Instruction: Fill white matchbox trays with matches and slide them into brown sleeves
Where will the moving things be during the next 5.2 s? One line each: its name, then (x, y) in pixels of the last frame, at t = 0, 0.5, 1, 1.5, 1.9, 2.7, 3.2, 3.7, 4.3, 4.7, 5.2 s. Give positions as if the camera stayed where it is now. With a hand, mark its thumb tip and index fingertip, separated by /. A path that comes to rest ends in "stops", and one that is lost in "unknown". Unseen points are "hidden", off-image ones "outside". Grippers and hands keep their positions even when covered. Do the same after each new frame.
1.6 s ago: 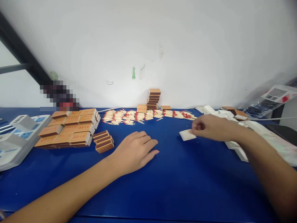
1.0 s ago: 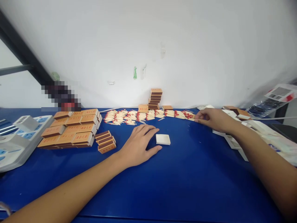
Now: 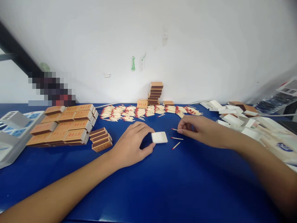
small bunch of red-tipped matches: (175, 130) (175, 138) (171, 137) (161, 139) (161, 143) hidden hidden hidden hidden hidden hidden
small bunch of red-tipped matches: hidden hidden hidden hidden hidden (184, 129) (172, 131) (162, 143) hidden hidden hidden
right hand: (176, 131)/(181, 134) (178, 140)/(180, 141) (172, 137)/(177, 139) (168, 138)/(168, 140) (171, 136)/(171, 139) (183, 130)/(191, 132) (173, 131)/(178, 134) (166, 139)/(167, 141) (189, 122)/(197, 127) (191, 120)/(193, 122) (189, 120)/(193, 120)

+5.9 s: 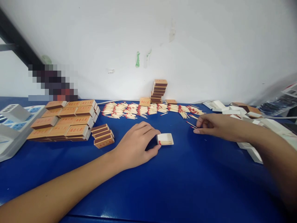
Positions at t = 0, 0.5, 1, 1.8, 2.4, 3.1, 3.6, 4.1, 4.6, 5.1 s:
small bunch of red-tipped matches: (192, 125) (191, 124) (181, 123) (165, 137) hidden hidden hidden hidden hidden hidden
small bunch of red-tipped matches: hidden hidden hidden hidden hidden (175, 120) (167, 135) hidden hidden hidden
small bunch of red-tipped matches: hidden hidden hidden hidden hidden hidden hidden hidden (177, 118) (173, 122)
right hand: (194, 129)/(200, 130) (194, 125)/(199, 128) (183, 123)/(187, 127) (171, 138)/(171, 140) (184, 116)/(190, 118) (177, 120)/(183, 125) (171, 134)/(175, 138) (172, 133)/(171, 135) (177, 120)/(180, 120) (175, 119)/(180, 124)

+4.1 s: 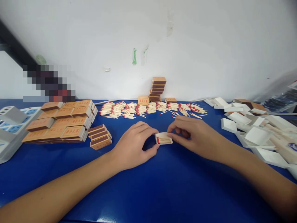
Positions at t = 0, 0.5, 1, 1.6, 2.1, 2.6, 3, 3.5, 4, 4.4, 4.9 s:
small bunch of red-tipped matches: hidden (177, 116) (172, 121) (164, 138) hidden hidden hidden hidden hidden hidden hidden
small bunch of red-tipped matches: hidden hidden hidden hidden (175, 114) (167, 130) (163, 138) hidden hidden hidden hidden
small bunch of red-tipped matches: hidden hidden hidden hidden hidden hidden hidden (166, 118) (170, 128) (172, 126) (171, 123)
right hand: (171, 133)/(170, 135) (176, 119)/(180, 119) (174, 119)/(179, 123) (167, 136)/(167, 137) (177, 116)/(183, 120) (173, 127)/(175, 130) (168, 133)/(168, 135) (168, 118)/(165, 118) (172, 126)/(173, 128) (174, 123)/(176, 126) (171, 117)/(174, 120)

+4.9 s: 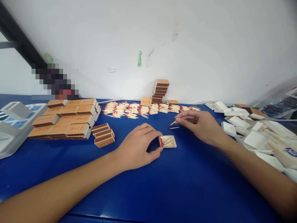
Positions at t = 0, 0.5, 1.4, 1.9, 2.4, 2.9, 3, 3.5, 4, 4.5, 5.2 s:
small bunch of red-tipped matches: (173, 124) (173, 128) (170, 128) (169, 128) (170, 130) (172, 127) (169, 131) hidden hidden hidden hidden
right hand: (174, 118)/(175, 121) (173, 127)/(175, 128) (173, 126)/(170, 123) (173, 125)/(174, 128) (172, 129)/(170, 127) (176, 126)/(178, 129) (174, 129)/(175, 132) (199, 114)/(203, 117) (195, 119)/(198, 123) (190, 123)/(196, 125) (193, 126)/(200, 127)

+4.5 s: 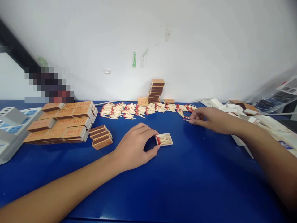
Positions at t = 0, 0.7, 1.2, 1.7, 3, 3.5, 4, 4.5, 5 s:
small bunch of red-tipped matches: (187, 120) (187, 122) (186, 122) (178, 123) (163, 139) hidden hidden hidden hidden
small bunch of red-tipped matches: hidden hidden hidden hidden (191, 118) (188, 119) (186, 119) (163, 137) (162, 139)
left hand: (158, 144)/(161, 137) (158, 145)/(161, 137) (158, 145)/(161, 137) (158, 144)/(160, 136) (158, 145)/(161, 137) (158, 145)/(161, 134) (159, 146)/(162, 136) (158, 145)/(162, 126) (158, 145)/(163, 126)
right hand: (186, 121)/(193, 123) (189, 124)/(196, 125) (188, 124)/(193, 126) (180, 122)/(185, 126) (168, 138)/(166, 137) (178, 121)/(180, 125) (190, 118)/(192, 122) (167, 135)/(167, 138) (169, 138)/(168, 141)

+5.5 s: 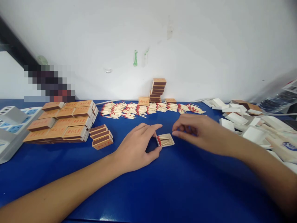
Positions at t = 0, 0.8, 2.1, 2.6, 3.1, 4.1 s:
small bunch of red-tipped matches: hidden (187, 113) (171, 127) (164, 140) hidden hidden
right hand: (175, 130)/(176, 133) (188, 114)/(191, 118) (176, 125)/(179, 130) (171, 141)/(173, 144) (171, 126)/(175, 130) (179, 118)/(187, 124)

